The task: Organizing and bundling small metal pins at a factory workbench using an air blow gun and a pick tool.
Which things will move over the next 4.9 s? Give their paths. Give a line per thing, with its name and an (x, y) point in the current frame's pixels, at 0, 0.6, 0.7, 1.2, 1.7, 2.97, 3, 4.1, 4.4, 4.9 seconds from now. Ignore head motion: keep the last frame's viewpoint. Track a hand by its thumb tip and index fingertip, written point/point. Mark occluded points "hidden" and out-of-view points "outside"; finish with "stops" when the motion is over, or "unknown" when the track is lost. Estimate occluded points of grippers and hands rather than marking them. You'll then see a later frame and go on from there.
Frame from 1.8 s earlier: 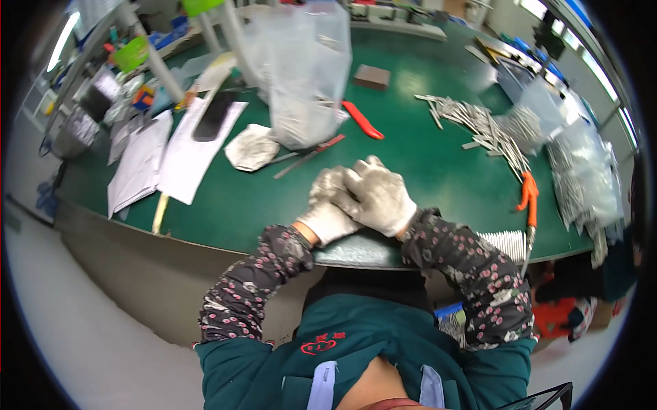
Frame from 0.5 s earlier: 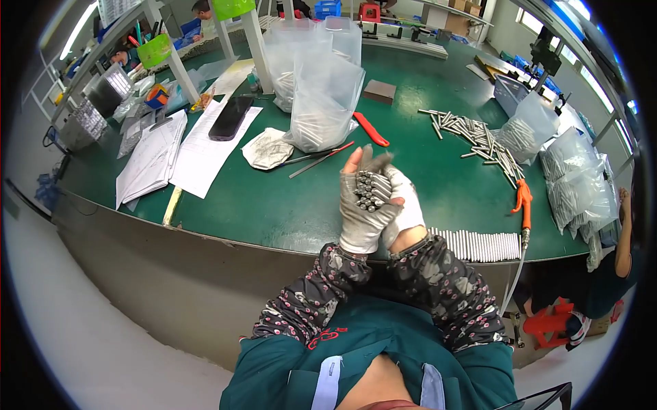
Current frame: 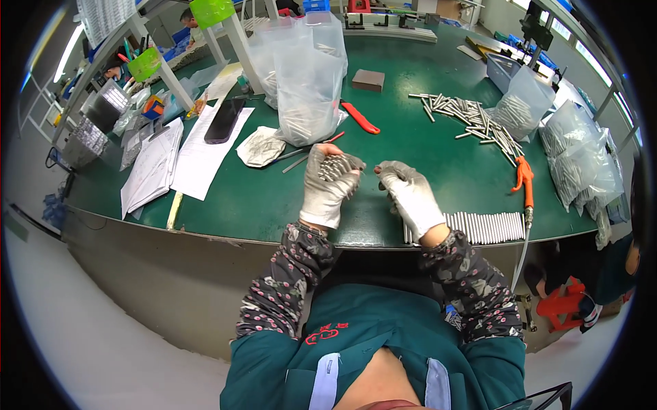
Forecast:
bundle of metal pins: (335, 168) (351, 189) stops
left hand: (360, 175)/(343, 155) (370, 208)/(361, 170) (371, 208)/(360, 167) (364, 206)/(361, 165) (365, 202)/(360, 163) (362, 208)/(342, 147) (362, 208)/(341, 147) (358, 215)/(344, 153) (357, 212)/(349, 156) (351, 210)/(347, 158)
right hand: (378, 175)/(375, 170) (363, 197)/(357, 179) (362, 197)/(356, 178) (367, 196)/(362, 182) (362, 180)/(362, 180) (373, 170)/(368, 167) (371, 171)/(366, 168) (353, 200)/(347, 175) (354, 199)/(347, 179) (359, 200)/(346, 181)

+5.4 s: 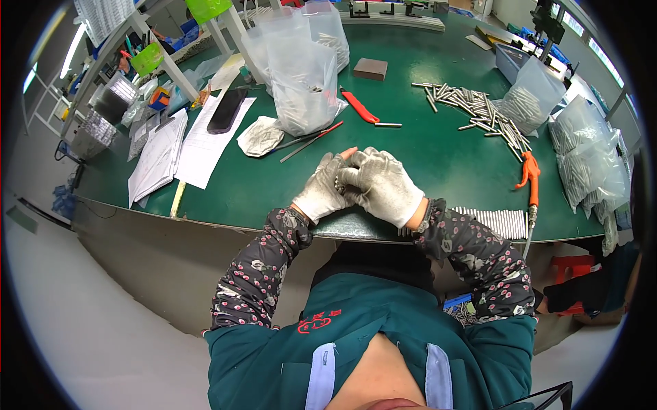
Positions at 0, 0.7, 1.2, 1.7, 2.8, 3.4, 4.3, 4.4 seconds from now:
bundle of metal pins: (343, 182) (351, 179) (348, 180) (346, 180) (347, 181) (356, 192) (355, 185) (355, 184)
flat file with red handle: (311, 141) (311, 141) (311, 141) (311, 141) (311, 141) (314, 141) (394, 168) (396, 158)
single metal pin: hidden (387, 146) (373, 131) stops
left hand: (358, 202)/(355, 153) (352, 200)/(355, 152) (350, 198)/(354, 151) (355, 204)/(355, 154) (358, 203)/(356, 173) (362, 211)/(359, 185) stops
right hand: (348, 196)/(343, 182) (395, 136)/(396, 135) (362, 179)/(358, 173) (357, 179)/(354, 175) (372, 171)/(367, 169) (341, 142)/(336, 139) (411, 169)/(409, 169) (413, 163)/(413, 165)

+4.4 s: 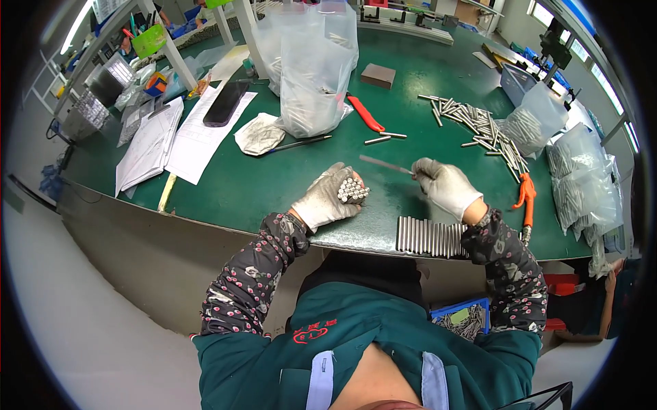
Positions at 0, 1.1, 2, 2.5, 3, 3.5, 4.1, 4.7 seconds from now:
flat file with red handle: (402, 170) (396, 160) (400, 158) (406, 170) (396, 177) (394, 169) (357, 171) (367, 195)
right hand: (415, 175)/(414, 177) (392, 162)/(403, 158) (398, 160)/(412, 156) (403, 170)/(413, 168) (402, 176)/(410, 173) (392, 180)/(389, 183) (356, 181)/(354, 181) (394, 212)/(368, 189)

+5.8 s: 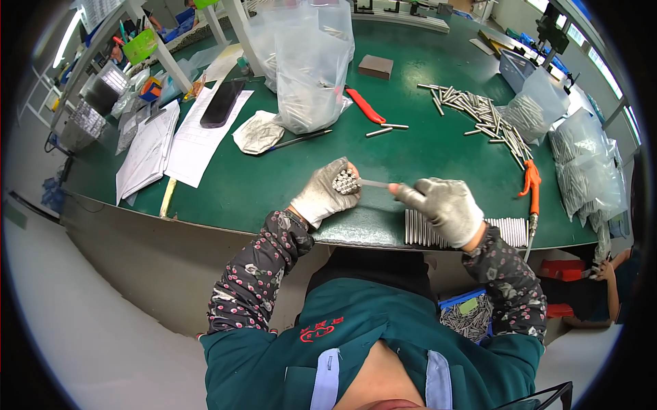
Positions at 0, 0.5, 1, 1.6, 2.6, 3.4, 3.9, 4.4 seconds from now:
flat file with red handle: (393, 188) (386, 188) (394, 169) (408, 174) (379, 167) (372, 181) (388, 170) (398, 172)
right hand: (415, 202)/(391, 187) (410, 194)/(386, 182) (414, 185)/(389, 171) (421, 186)/(398, 169) (376, 169)/(395, 165) (372, 176)/(392, 175) (384, 169)/(403, 174) (391, 174)/(409, 177)

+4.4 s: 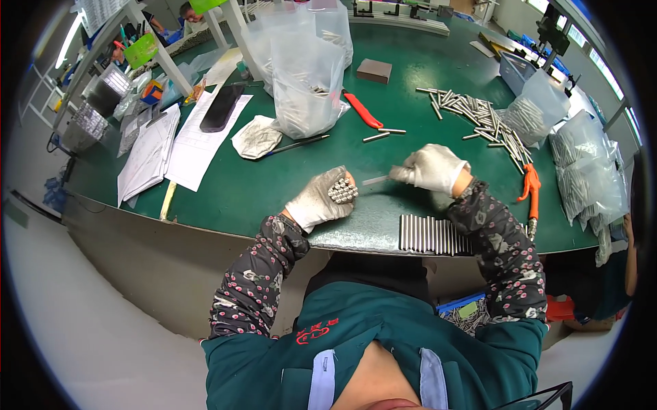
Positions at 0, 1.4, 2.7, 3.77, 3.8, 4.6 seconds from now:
flat file with red handle: (394, 176) (386, 167) (333, 185) (366, 169) (362, 173) (374, 170)
left hand: (354, 209)/(351, 192) (355, 210)/(356, 188) (360, 187)/(350, 149) (355, 213)/(359, 192) (355, 213)/(359, 191) (355, 215)/(359, 184)
right hand: (386, 178)/(405, 181) (379, 169)/(402, 174) (352, 185)/(343, 177) (363, 162)/(379, 163) (361, 165)/(379, 166) (370, 169)/(392, 162)

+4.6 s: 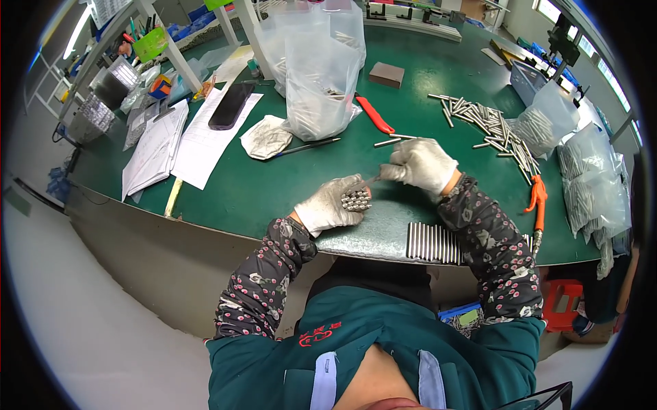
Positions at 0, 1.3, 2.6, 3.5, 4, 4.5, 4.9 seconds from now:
bundle of metal pins: (356, 200) (359, 198) (354, 198) (353, 195) (356, 190) (365, 203) (370, 220)
flat file with red handle: (384, 175) (396, 172) (388, 186) (416, 176) (422, 174) stops
left hand: (363, 220)/(368, 189) (363, 217)/(366, 192) (362, 216)/(363, 192) (363, 219)/(369, 181) (361, 208)/(356, 166) (370, 218)/(370, 191) (372, 236)/(375, 208)
right hand: (380, 174)/(402, 168) (388, 175)/(412, 174) (387, 180)/(409, 181) (412, 175)/(427, 172) (355, 198)/(357, 174) (398, 115)/(403, 96) (381, 95)/(386, 70)

